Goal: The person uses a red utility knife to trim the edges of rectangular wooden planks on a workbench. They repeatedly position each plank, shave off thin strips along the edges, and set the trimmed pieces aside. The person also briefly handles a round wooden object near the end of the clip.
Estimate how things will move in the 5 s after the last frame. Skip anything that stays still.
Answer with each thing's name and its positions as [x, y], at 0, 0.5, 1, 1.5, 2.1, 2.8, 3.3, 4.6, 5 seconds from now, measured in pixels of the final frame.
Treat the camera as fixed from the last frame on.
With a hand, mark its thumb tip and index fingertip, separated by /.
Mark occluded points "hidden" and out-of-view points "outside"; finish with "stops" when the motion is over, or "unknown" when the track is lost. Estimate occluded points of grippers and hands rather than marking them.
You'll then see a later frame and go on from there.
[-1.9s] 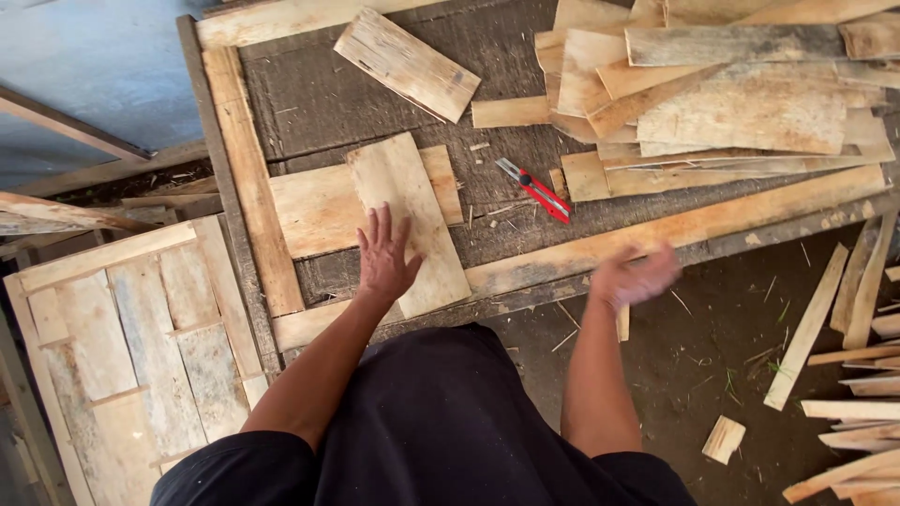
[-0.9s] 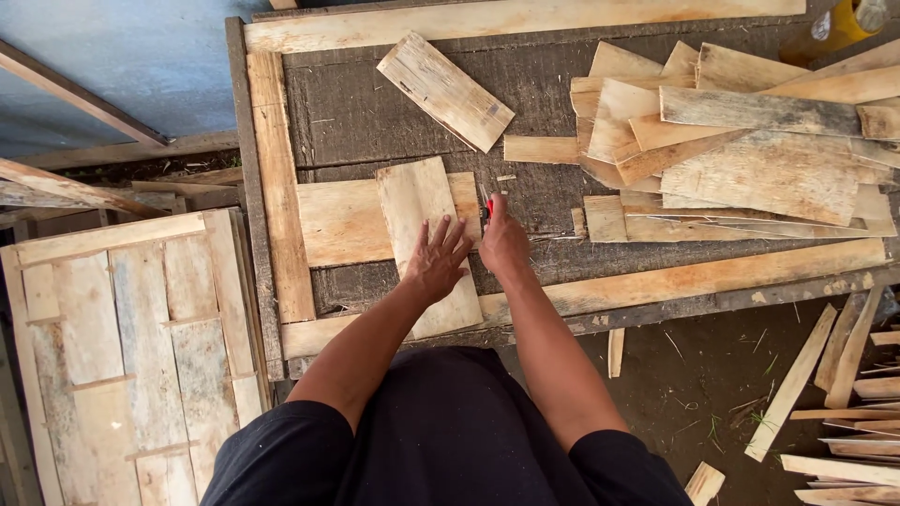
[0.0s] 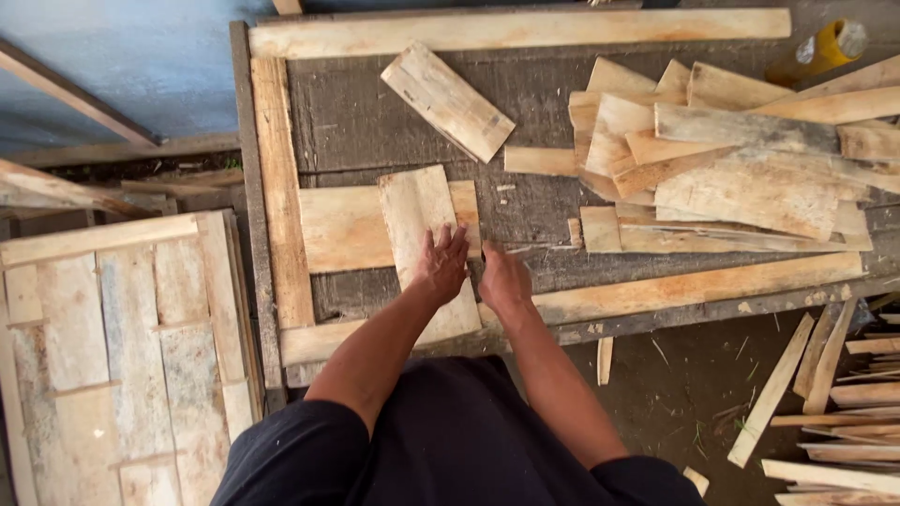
red utility knife: [485, 250] [486, 221] [487, 235] [486, 217] [500, 257] [550, 274] stops
pale rectangular wooden plank: [429, 253] [431, 251] [430, 250] [429, 249] [430, 251] [438, 258] [549, 172] [410, 206] [398, 205]
orange-tinted rectangular wooden plank: [385, 226] [385, 226] [385, 226] [385, 226] [385, 226] [385, 226] [385, 226] [403, 245] [442, 221]
left hand: [468, 272]/[467, 239] [466, 274]/[467, 236] [465, 272]/[467, 236] [465, 272]/[467, 234] [464, 274]/[468, 235] [409, 293]/[408, 290] [328, 253]/[322, 246] [363, 219]/[360, 217] [345, 248]/[347, 246]
right hand: [496, 267]/[491, 241] [489, 231]/[491, 210] [488, 245]/[489, 224] [493, 232]/[494, 209] [503, 269]/[499, 250] [479, 286]/[482, 279] [592, 222]/[587, 215] [442, 212]/[446, 214] [468, 191]/[479, 168]

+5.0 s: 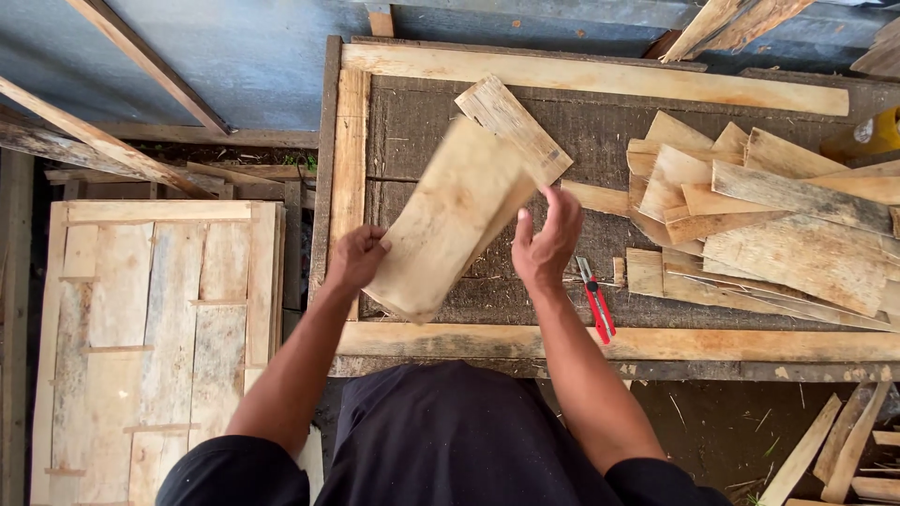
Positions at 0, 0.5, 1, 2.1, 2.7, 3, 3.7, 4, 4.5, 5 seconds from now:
pale rectangular wooden plank: [447, 214] [430, 224] [445, 224] [444, 219] stops
orange-tinted rectangular wooden plank: [485, 235] [460, 201] [477, 215] stops
left hand: [391, 246]/[392, 244] [421, 269]/[417, 268] [423, 269]/[412, 259] [419, 265]/[415, 257] [420, 262]/[415, 254] [421, 259]/[415, 251] [419, 259]/[416, 252] [418, 259]/[416, 254] [413, 261]/[416, 257] [414, 191]/[401, 175]
right hand: [522, 208]/[538, 187] [487, 259]/[490, 257] [491, 281]/[490, 281] [481, 276]/[491, 269] [464, 294]/[487, 244] [464, 294]/[489, 244] [459, 303]/[487, 242] [459, 304]/[486, 243] [453, 300]/[486, 244] [455, 296]/[484, 243]

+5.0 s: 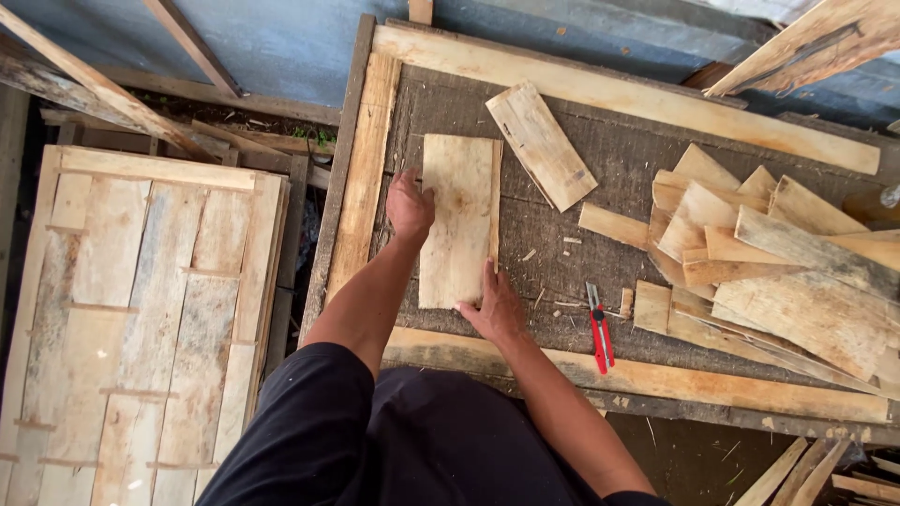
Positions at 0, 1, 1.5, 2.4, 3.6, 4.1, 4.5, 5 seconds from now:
red utility knife: [599, 327] [599, 327] [599, 327] [599, 327] [599, 307] [567, 271] [497, 171] [490, 168]
orange-tinted rectangular wooden plank: [495, 222] [489, 173] [488, 172] [480, 183] [527, 174] stops
left hand: [430, 190]/[418, 172] [427, 199]/[414, 158] [430, 203]/[418, 161] [417, 203]/[427, 168] [477, 257]/[476, 177] stops
right hand: [457, 306]/[494, 255] [455, 307]/[494, 255] [458, 308]/[496, 256] [454, 304]/[492, 253] [593, 329]/[619, 315] [562, 292]/[575, 286] [500, 196]/[508, 164] [492, 193]/[501, 158]

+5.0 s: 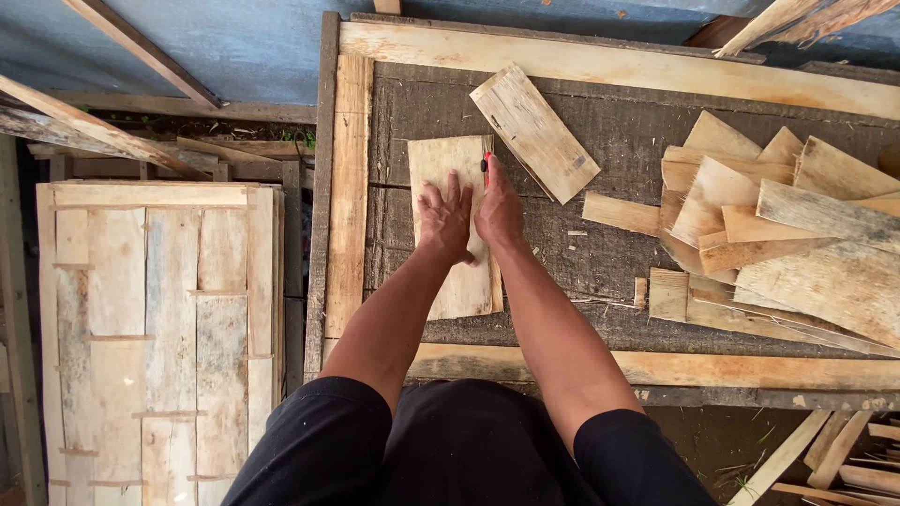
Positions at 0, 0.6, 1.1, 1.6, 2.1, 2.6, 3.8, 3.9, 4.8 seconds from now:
red utility knife: [485, 169] [486, 173] [489, 197] [494, 216] [495, 242] [498, 260] [508, 284] [511, 272] [495, 269]
left hand: [474, 268]/[466, 182] [476, 268]/[467, 182] [477, 269]/[469, 183] [477, 268]/[469, 181] [477, 268]/[468, 181] [480, 268]/[471, 180] [484, 274]/[484, 197] stops
right hand: [489, 194]/[496, 155] [495, 196]/[497, 163] [498, 221]/[497, 191] [493, 245]/[500, 210] [501, 268]/[500, 235] [502, 285]/[503, 255] [510, 303]/[512, 265] [511, 294]/[517, 258] [495, 290]/[505, 254]

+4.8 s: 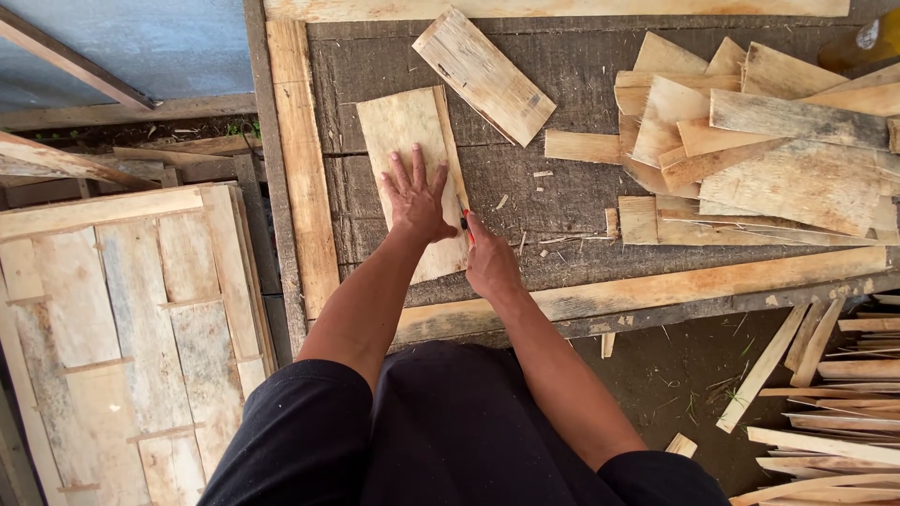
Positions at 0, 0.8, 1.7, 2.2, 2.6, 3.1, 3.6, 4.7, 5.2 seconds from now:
red utility knife: [465, 224] [470, 248] [476, 254] [484, 237] [475, 232] [475, 234] [474, 246] [477, 266] [480, 269]
right hand: [471, 249]/[475, 212] [478, 272]/[479, 239] [491, 280]/[484, 247] [495, 260]/[490, 227] [494, 261]/[483, 221] [487, 258]/[482, 224] [484, 271]/[481, 239] [485, 296]/[488, 263] [486, 306]/[491, 267]

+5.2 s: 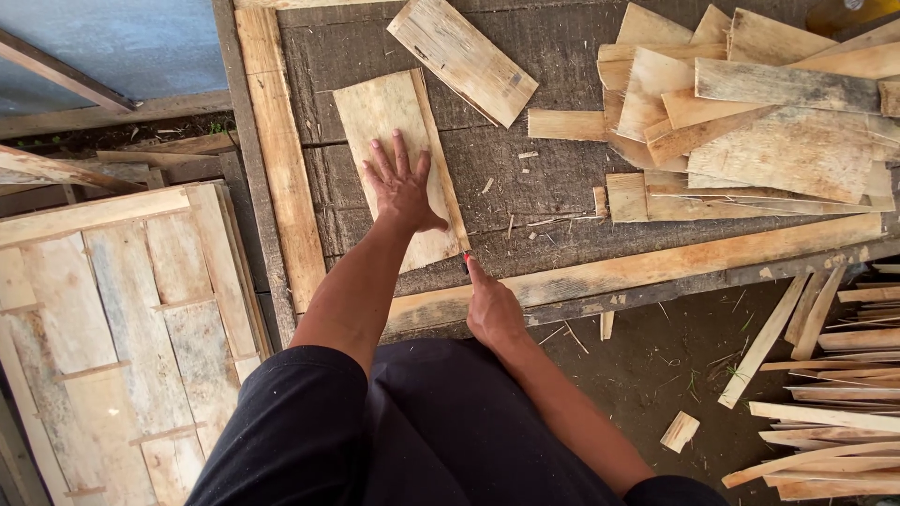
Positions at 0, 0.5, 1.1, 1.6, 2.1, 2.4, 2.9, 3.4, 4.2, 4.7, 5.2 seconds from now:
red utility knife: [467, 260] [481, 262] [453, 214] [458, 236] [472, 279] [470, 206] [420, 110] [417, 108] [442, 195] [465, 254] [535, 210]
left hand: [446, 234]/[423, 147] [445, 236]/[423, 149] [443, 237]/[422, 149] [445, 235]/[424, 149] [443, 238]/[423, 150] [442, 239]/[416, 148] [441, 242]/[408, 150] [441, 243]/[410, 150] [442, 240]/[409, 150] [441, 242]/[412, 149] [437, 240]/[399, 165]
right hand: [475, 297]/[478, 258] [498, 295]/[487, 259] [465, 241]/[463, 203] [468, 260]/[465, 223] [495, 309]/[485, 270] [473, 225]/[471, 187] [426, 132]/[427, 91] [435, 135]/[429, 93] [457, 225]/[449, 187] [486, 293]/[476, 250] [542, 236]/[553, 226]

